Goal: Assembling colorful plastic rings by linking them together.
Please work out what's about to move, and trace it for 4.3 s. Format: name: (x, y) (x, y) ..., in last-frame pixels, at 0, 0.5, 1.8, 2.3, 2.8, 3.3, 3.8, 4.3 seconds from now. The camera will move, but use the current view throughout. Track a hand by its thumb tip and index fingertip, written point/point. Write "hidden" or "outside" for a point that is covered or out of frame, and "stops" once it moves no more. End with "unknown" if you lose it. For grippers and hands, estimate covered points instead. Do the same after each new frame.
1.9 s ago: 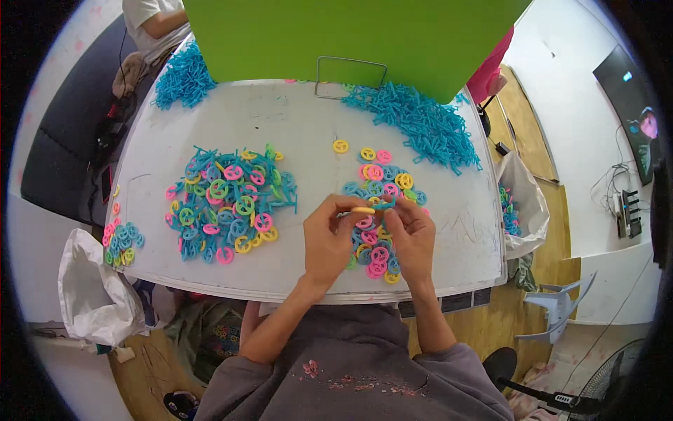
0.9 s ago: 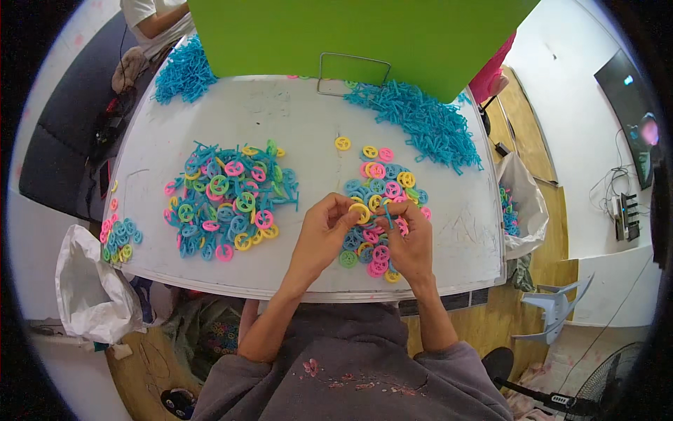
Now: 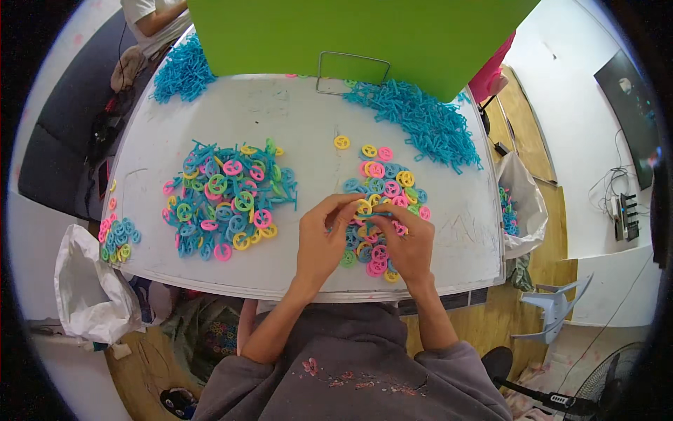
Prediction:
teal plastic connector: hidden hidden hidden hidden hidden hidden (470, 160) (431, 180)
left hand: (355, 207)/(359, 198) (354, 209)/(357, 202) (215, 163)/(216, 155) (260, 174)/(256, 140) (319, 195)/(313, 141) (345, 201)/(354, 166) (358, 201)/(370, 168) (408, 185)/(415, 171)
right hand: (374, 218)/(378, 210) (374, 217)/(375, 212) (448, 172)/(455, 160) (454, 151)/(456, 150) (470, 145)/(473, 143) (474, 149)/(475, 144) (475, 158)/(476, 149) (446, 182)/(443, 169)

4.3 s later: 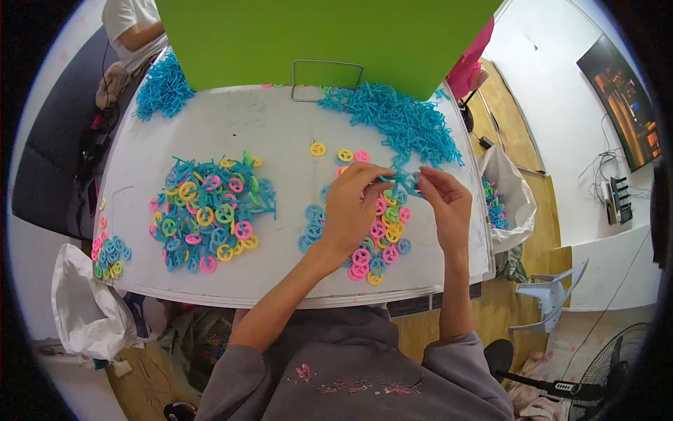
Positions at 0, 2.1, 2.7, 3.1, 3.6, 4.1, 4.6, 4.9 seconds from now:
yellow plastic ring: (318, 149) (318, 149) (318, 149) (318, 149) (329, 167) (341, 186) (336, 199) (328, 194)
teal plastic connector: (408, 181) (365, 186) (341, 170) (358, 167) (377, 169) (368, 179) (360, 195) (354, 206)
left hand: (384, 187)/(391, 173) (352, 175)/(347, 179) (332, 165)/(336, 161) (342, 169)/(349, 158) (319, 148)/(316, 137) (340, 183)/(337, 181) (333, 192)/(331, 191) (332, 194)/(327, 192)
right hand: (423, 182)/(420, 169) (375, 210)/(370, 198) (415, 167)/(423, 158) (369, 174)/(359, 176) (377, 171)/(366, 169) (358, 185)/(361, 182) (347, 201)/(354, 198) (340, 210)/(347, 206)

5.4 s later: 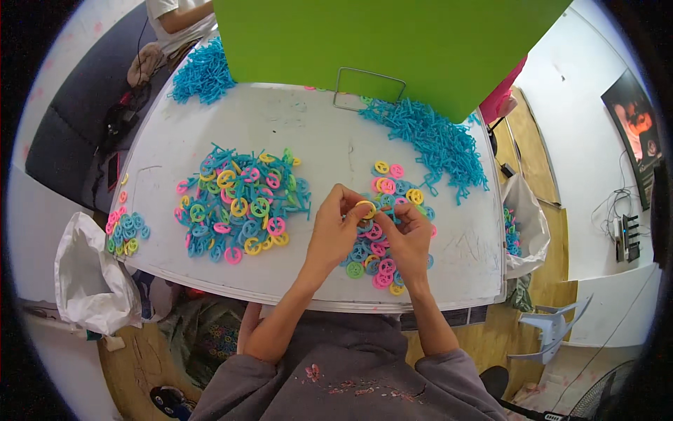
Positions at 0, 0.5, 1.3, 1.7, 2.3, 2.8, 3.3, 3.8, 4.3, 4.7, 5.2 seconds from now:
yellow plastic ring: (365, 209) (359, 203) (359, 207) (357, 201) (417, 233) hidden hidden hidden (424, 230) hidden hidden
teal plastic connector: (388, 212) (377, 212) (373, 213) (370, 210) (392, 227) (421, 211) (418, 206) (418, 207) (409, 218) stops
pink plastic ring: hidden hidden hidden (386, 186) (386, 186) (388, 191) (387, 189) (378, 183) (366, 175) stops
left hand: (367, 204)/(362, 204) (360, 202)/(357, 201) (352, 205)/(357, 196) (348, 199)/(351, 193) (381, 197)/(384, 198) (386, 186)/(377, 181) (388, 188)/(385, 181) (386, 189)/(382, 179) (384, 202)/(383, 200) (383, 207)/(390, 205) (370, 221)/(394, 195)
right hand: (378, 213)/(383, 210) (370, 219)/(376, 202) (374, 214)/(374, 211) (372, 214)/(376, 204) (404, 221)/(403, 208) (414, 211)/(413, 205) (413, 208)/(412, 207) (412, 209)/(414, 207) (408, 222)/(411, 213) (403, 218)/(406, 212) (405, 217)/(401, 210)

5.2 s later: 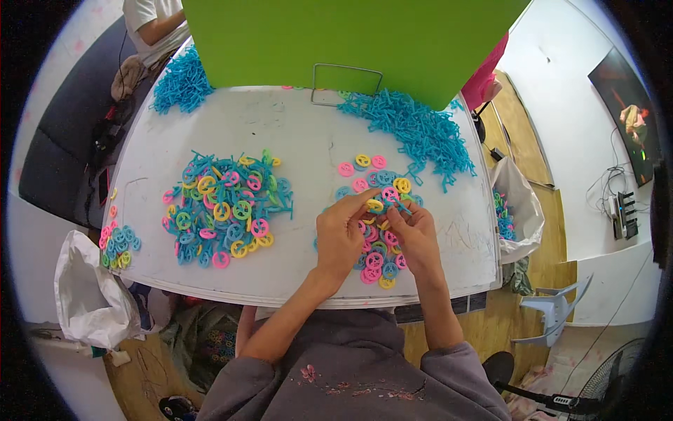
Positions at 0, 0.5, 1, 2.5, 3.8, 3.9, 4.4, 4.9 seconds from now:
teal plastic connector: hidden hidden hidden (392, 220) (380, 228) stops
left hand: (354, 215)/(376, 187) (355, 212)/(370, 189) (358, 210)/(369, 193) (374, 227)/(380, 207) (356, 228)/(354, 220) (350, 228)/(350, 221) (351, 232)/(351, 225) (355, 221)/(361, 208)
right hand: (389, 209)/(385, 202) (385, 207)/(376, 208) (388, 212)/(393, 206) (392, 230)/(402, 210) (372, 234)/(375, 224) (373, 237)/(374, 226) (368, 236)/(375, 226) (374, 231)/(380, 216)

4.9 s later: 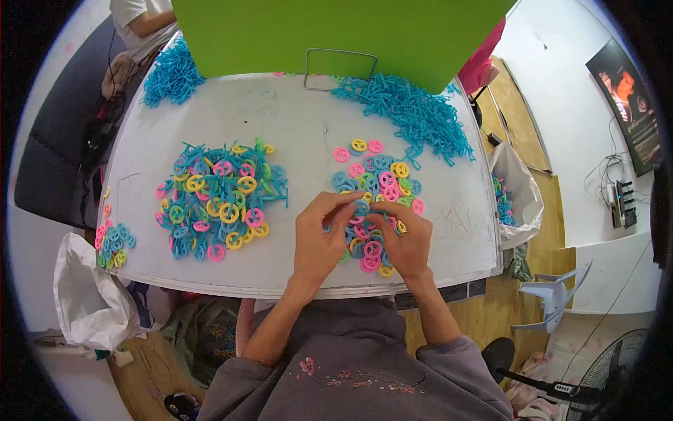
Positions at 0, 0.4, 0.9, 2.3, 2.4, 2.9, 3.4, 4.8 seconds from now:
teal plastic connector: (376, 214) (378, 208) (372, 211) (368, 208) (368, 208) (376, 200) (377, 202) (307, 193)
left hand: (351, 208)/(357, 195) (353, 208)/(357, 192) (348, 206)/(353, 199) (341, 198)/(342, 195) (338, 197)/(341, 195) (339, 204)/(347, 202) (345, 202)/(350, 205) (278, 229)/(265, 209)
right hand: (371, 218)/(377, 202) (373, 209)/(375, 206) (368, 211)/(377, 202) (377, 210)/(378, 200) (370, 212)/(372, 202) (371, 204)/(367, 201) (375, 205)/(380, 202) (316, 200)/(316, 188)

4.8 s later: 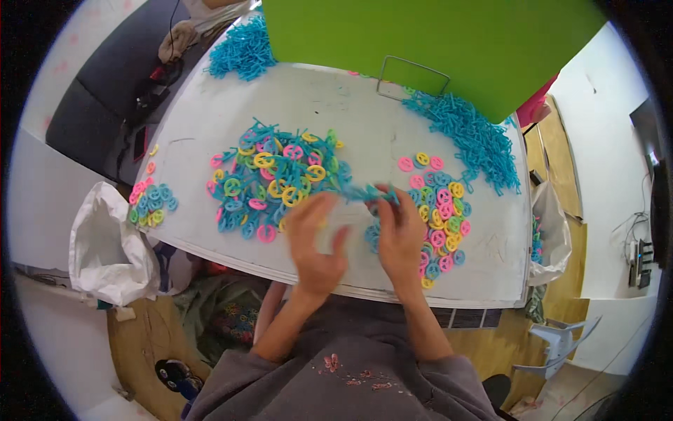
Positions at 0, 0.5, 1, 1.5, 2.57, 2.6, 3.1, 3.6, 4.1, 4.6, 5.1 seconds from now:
large bunch of linked colorful rings: (273, 182) (284, 183) (279, 170) (266, 176) (541, 226) (537, 227) (540, 235) stops
small bunch of linked colorful rings: hidden hidden hidden (267, 138) (267, 138) (267, 138) (267, 138) (271, 147) (265, 173) (262, 174) (491, 129)
left hand: (338, 222)/(333, 200) (258, 178)/(236, 160) (281, 180)/(266, 168) (259, 188)/(256, 178) (551, 225)/(546, 216) (547, 223)/(543, 214) (516, 242)/(532, 220) (271, 154)/(231, 147) (252, 165)/(240, 153) (240, 157)/(242, 142) (492, 102)/(488, 96)
right hand: (378, 202)/(379, 191) (331, 157)/(341, 149) (299, 174)/(306, 160) (272, 179)/(288, 164) (552, 227)/(549, 228) (548, 226)/(546, 227) (544, 121)/(547, 116) (264, 108)/(266, 101) (275, 135)/(268, 137) (260, 128)/(253, 140) (518, 108)/(497, 100)

